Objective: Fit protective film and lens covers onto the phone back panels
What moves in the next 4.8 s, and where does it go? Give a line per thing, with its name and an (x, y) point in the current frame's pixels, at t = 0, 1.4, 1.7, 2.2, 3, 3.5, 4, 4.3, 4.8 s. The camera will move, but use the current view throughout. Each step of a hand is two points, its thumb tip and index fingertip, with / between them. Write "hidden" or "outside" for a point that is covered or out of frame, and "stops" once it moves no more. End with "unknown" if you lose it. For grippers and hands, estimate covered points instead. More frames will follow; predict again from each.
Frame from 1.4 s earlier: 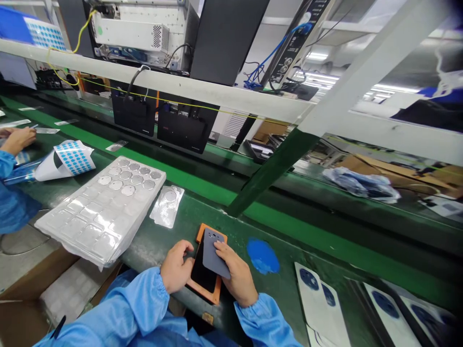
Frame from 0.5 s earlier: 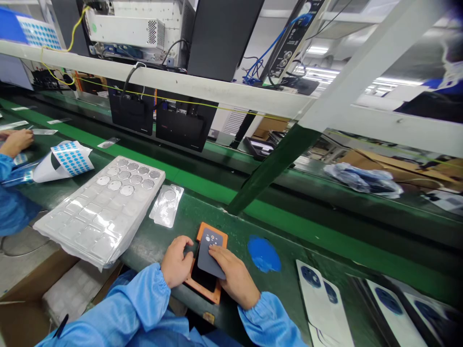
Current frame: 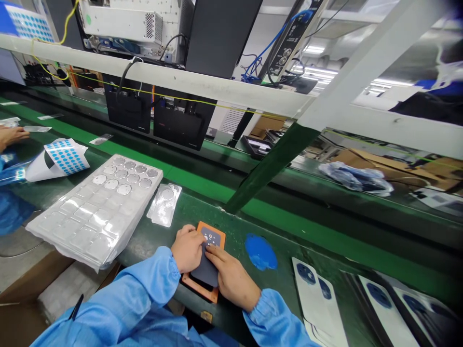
grey phone back panel with silver inside: (207, 258) (208, 254) (196, 240) (167, 205) stops
round white lens cover: (124, 189) (124, 189) (124, 189) (124, 189) (122, 176) (204, 261) (208, 239) stops
left hand: (198, 247)/(207, 243) (210, 278)/(205, 251) (196, 250)/(196, 243) (159, 210)/(160, 204) (130, 183)/(128, 180) (199, 255)/(197, 250) (190, 258)/(196, 254) (201, 253)/(210, 245) (204, 251)/(210, 247)
right hand: (223, 272)/(205, 254) (211, 272)/(215, 251) (201, 271)/(209, 245) (189, 254)/(192, 239) (191, 254)/(190, 243) (204, 271)/(205, 256) (210, 246)/(206, 240) (218, 251)/(212, 242) (310, 300)/(312, 306)

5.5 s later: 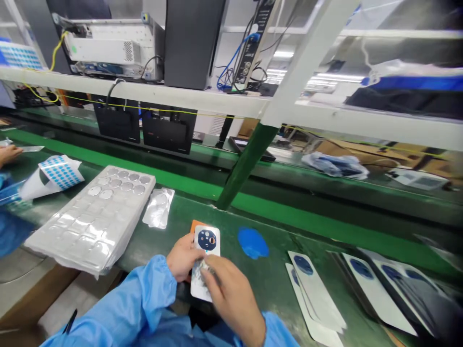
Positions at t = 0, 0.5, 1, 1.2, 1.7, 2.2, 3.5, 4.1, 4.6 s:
grey phone back panel with silver inside: (205, 260) (187, 276) (193, 275) (196, 278) (199, 280) (205, 277) (198, 247) (200, 254) (197, 252)
round blue protective film: (207, 239) (199, 253) (203, 253) (205, 253) (242, 243) (250, 241) hidden hidden hidden
left hand: (211, 255)/(210, 243) (193, 269)/(200, 251) (197, 270)/(203, 250) (197, 270)/(204, 250) (198, 272)/(204, 251) (203, 269)/(209, 252) (186, 244)/(193, 239) (195, 256)/(200, 254) (199, 268)/(199, 251)
right hand: (205, 271)/(200, 261) (199, 263)/(195, 260) (206, 268)/(200, 262) (207, 271)/(204, 272) (248, 238)/(245, 240) (235, 271)/(234, 246) (212, 259)/(200, 244) (190, 221)/(190, 212) (210, 259)/(212, 259)

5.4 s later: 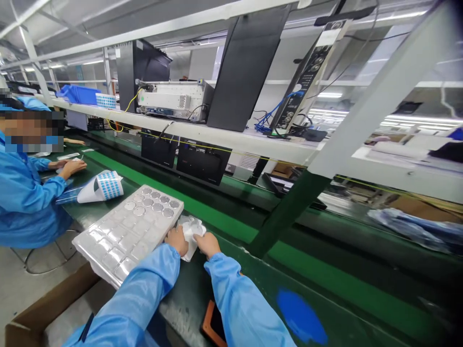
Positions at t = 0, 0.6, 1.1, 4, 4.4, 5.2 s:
stack of silver phone back panels: (189, 243) (188, 244) (188, 245) (89, 201) (88, 201) (93, 197)

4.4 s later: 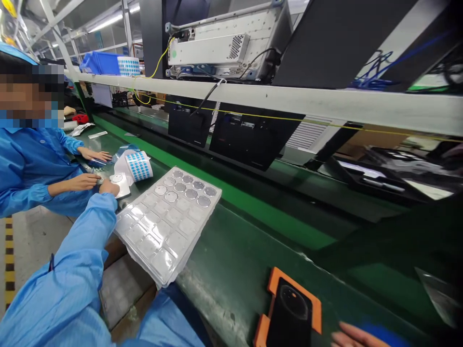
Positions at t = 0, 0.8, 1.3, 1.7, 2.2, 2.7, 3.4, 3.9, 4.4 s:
round white lens cover: (171, 197) (171, 197) (171, 197) (174, 195) (175, 194) (250, 298) (296, 299) (308, 308) (310, 310)
left hand: (120, 184)/(114, 182) (155, 205)/(154, 200) (147, 218)/(150, 213) (151, 225)/(153, 220) (148, 221)/(149, 216) (255, 306)/(248, 292) (258, 308)/(265, 309) (287, 314)/(303, 307) (292, 317)/(299, 319)

